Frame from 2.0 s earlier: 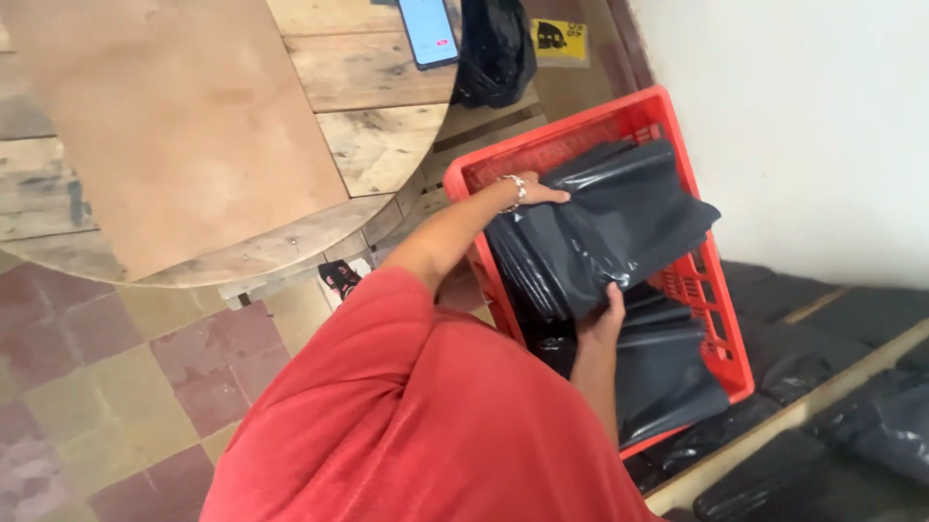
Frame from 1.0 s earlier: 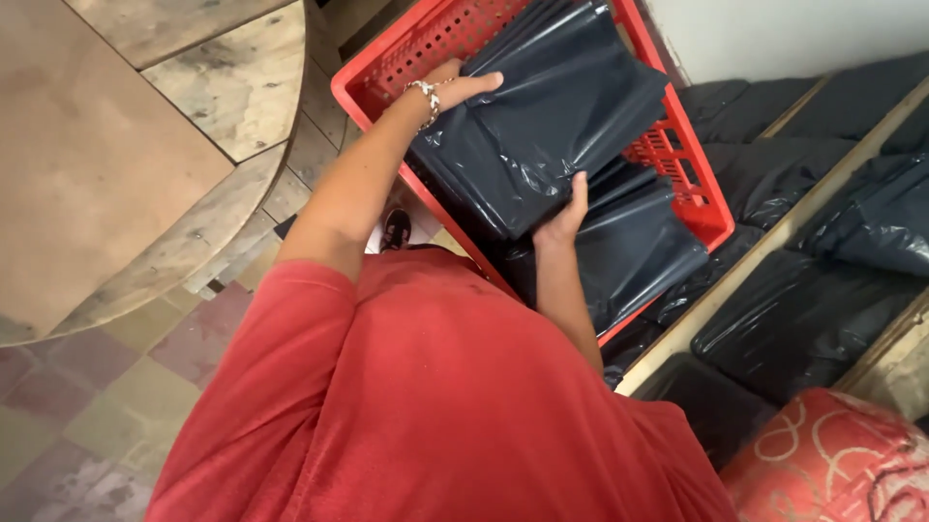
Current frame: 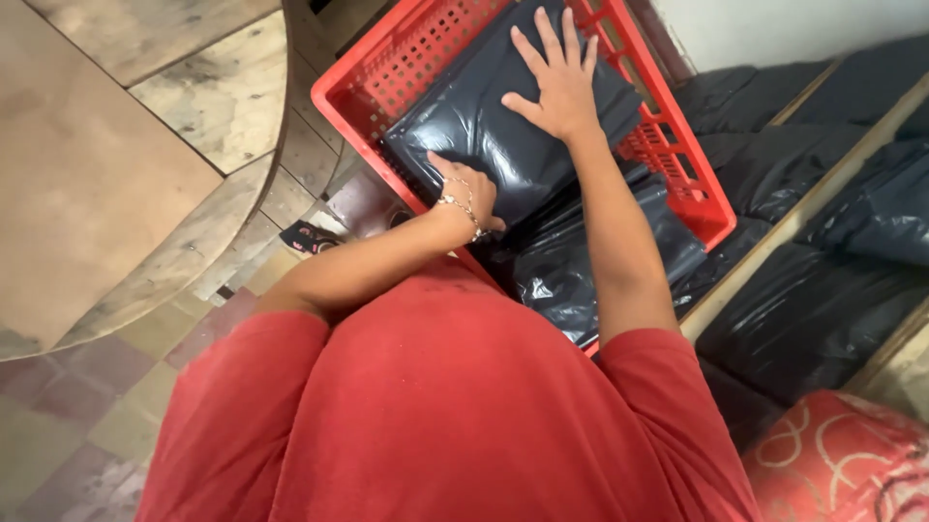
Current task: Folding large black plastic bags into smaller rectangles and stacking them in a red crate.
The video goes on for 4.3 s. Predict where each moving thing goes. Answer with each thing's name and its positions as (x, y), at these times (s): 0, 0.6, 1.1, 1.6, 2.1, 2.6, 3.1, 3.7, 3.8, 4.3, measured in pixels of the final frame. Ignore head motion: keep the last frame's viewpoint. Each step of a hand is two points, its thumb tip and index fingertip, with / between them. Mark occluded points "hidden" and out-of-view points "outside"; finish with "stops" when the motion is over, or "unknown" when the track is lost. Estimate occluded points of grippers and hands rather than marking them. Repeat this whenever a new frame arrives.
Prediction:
left hand: (509, 230)/(470, 198) (506, 228)/(474, 201) (322, 251)/(317, 256) (180, 285)/(176, 286) (43, 290)/(27, 282) outside outside outside stops
right hand: (498, 101)/(513, 33) (504, 97)/(516, 34) (540, 49)/(543, 30) (158, 108)/(139, 91) (99, 201)/(54, 157) (96, 196)/(49, 140) (73, 177)/(31, 121) (73, 180)/(36, 127) (73, 180)/(36, 128) (83, 181)/(40, 130)

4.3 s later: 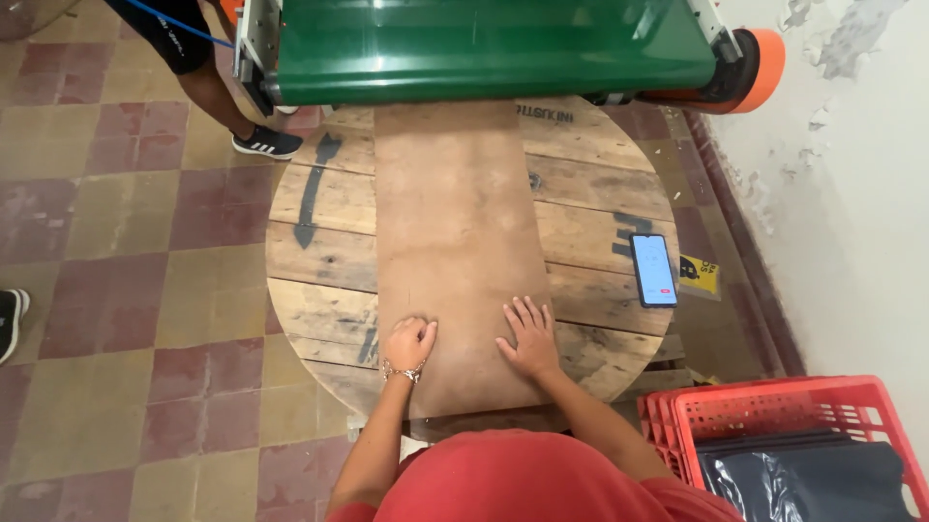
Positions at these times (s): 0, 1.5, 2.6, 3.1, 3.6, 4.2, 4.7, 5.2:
left hand: (436, 320)/(424, 336) (435, 321)/(424, 337) (437, 321)/(425, 336) (552, 328)/(548, 324) (633, 404)/(640, 414) (627, 400)/(606, 392) (627, 403)/(611, 398) (627, 403)/(602, 393)
right hand: (496, 339)/(504, 306) (495, 339)/(504, 306) (496, 339)/(504, 307) (486, 322)/(492, 302) (486, 332)/(492, 304) (482, 331)/(491, 302) (476, 330)/(489, 305) (474, 335)/(488, 302)

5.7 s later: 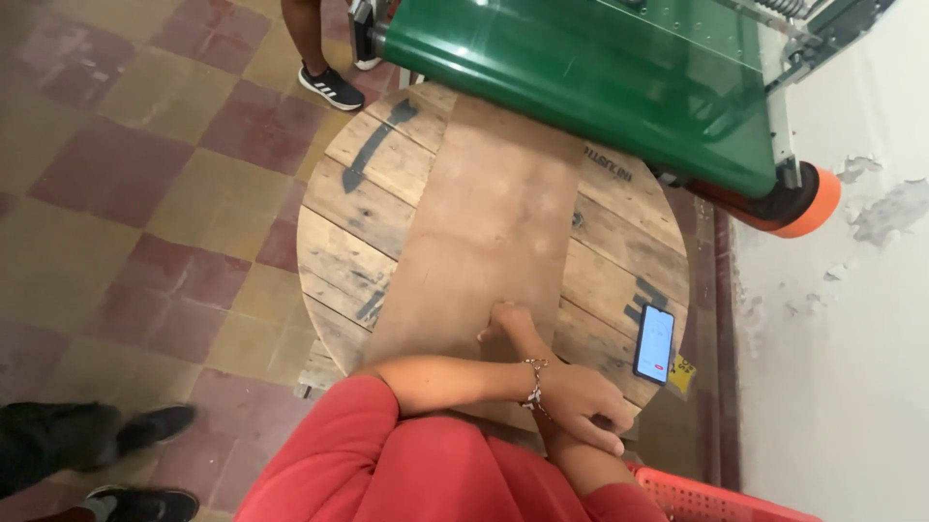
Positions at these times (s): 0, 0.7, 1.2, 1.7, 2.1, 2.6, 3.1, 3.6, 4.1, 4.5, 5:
large black plastic bag: hidden hidden hidden hidden hidden (549, 53) (518, 117) (464, 240) (469, 254) (477, 220) (466, 258)
left hand: (620, 450)/(597, 431) (617, 455)/(600, 436) (621, 454)/(595, 428) (620, 450)/(593, 427) (511, 207)/(513, 217) (482, 138)/(479, 155) (455, 145)/(452, 166) (387, 271)/(383, 272) (399, 136)/(419, 112) (354, 256)/(323, 260) (306, 319)/(297, 320)
right hand: (475, 340)/(497, 315) (478, 333)/(494, 324) (474, 340)/(498, 312) (473, 340)/(495, 317) (468, 329)/(490, 302) (469, 331)/(491, 302) (474, 328)/(494, 303) (568, 308)/(611, 302) (610, 347)/(601, 335) (598, 332)/(592, 342) (563, 399)/(575, 401)

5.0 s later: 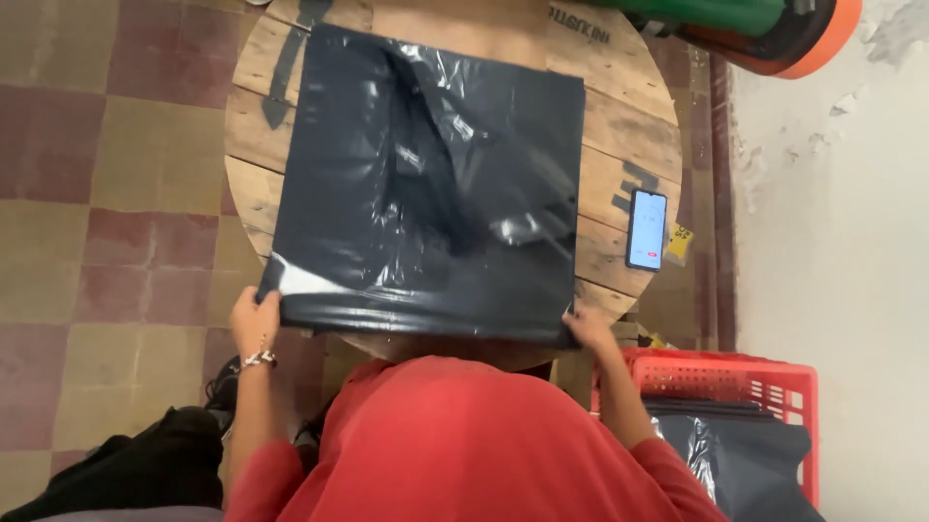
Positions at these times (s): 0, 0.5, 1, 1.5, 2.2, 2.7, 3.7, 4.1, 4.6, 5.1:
large black plastic bag: (431, 188) (423, 189) (424, 199) (416, 193) (430, 194) (438, 225) (426, 231) (429, 251) (441, 243) (439, 251)
left hand: (275, 285)/(267, 288) (408, 202)/(401, 200) (430, 218)/(412, 186) (421, 223)/(405, 186) (343, 99)/(396, 127) (350, 136)/(340, 119) (281, 248)/(284, 242) (303, 250)/(301, 238) (322, 187)/(309, 178) (381, 240)/(364, 204)
right hand: (560, 310)/(573, 308) (400, 332)/(381, 294) (494, 155)/(513, 115) (536, 116)/(547, 86) (553, 128)/(555, 108) (487, 203)/(494, 169) (569, 271)/(563, 264) (558, 259)/(558, 245) (560, 205)/(570, 195) (500, 245)/(517, 211)

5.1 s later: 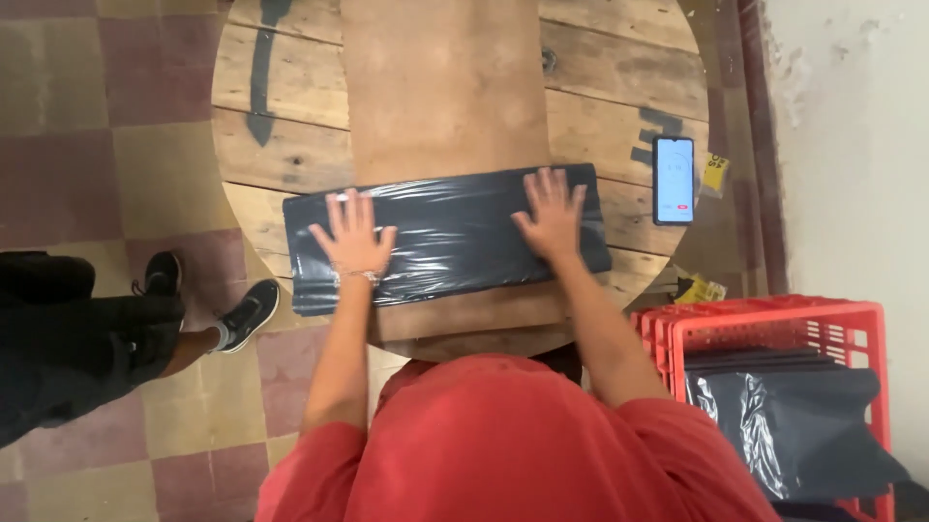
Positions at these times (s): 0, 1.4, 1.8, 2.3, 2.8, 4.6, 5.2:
large black plastic bag: (447, 236) (493, 233) (504, 238) (565, 255) (829, 433) hidden hidden
left hand: (389, 233)/(365, 198) (431, 217)/(444, 248) (442, 218)/(428, 218) (575, 276)/(575, 265) (761, 371)/(768, 335) (476, 358)/(466, 338) (386, 227)/(381, 228)
right hand: (512, 216)/(525, 177) (515, 291)/(495, 297) (540, 274)/(534, 278) (612, 268)/(628, 269) outside (679, 249)/(691, 225) (485, 232)/(497, 197)

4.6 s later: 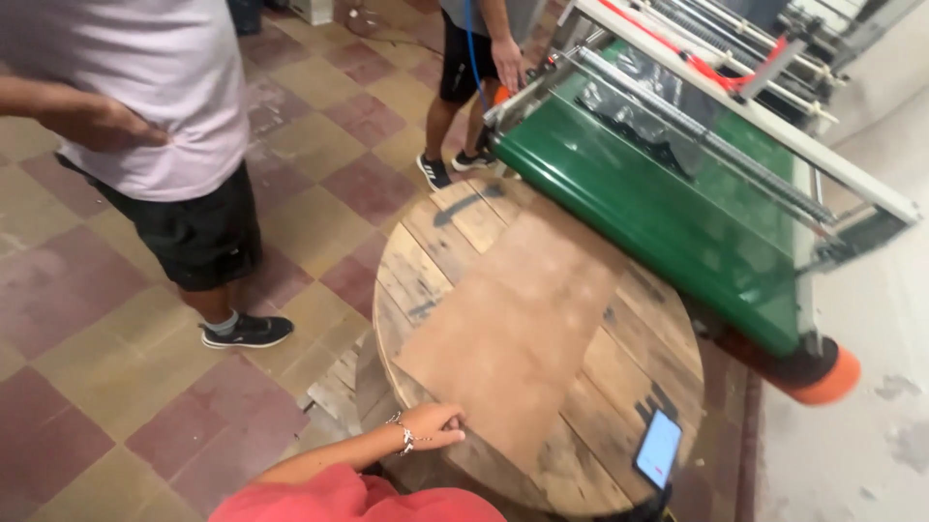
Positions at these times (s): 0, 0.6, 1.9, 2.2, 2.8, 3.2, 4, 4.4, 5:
left hand: (464, 434)/(463, 420) (465, 315)/(459, 315) stops
right hand: (659, 468)/(674, 457) (515, 378)/(539, 362) stops

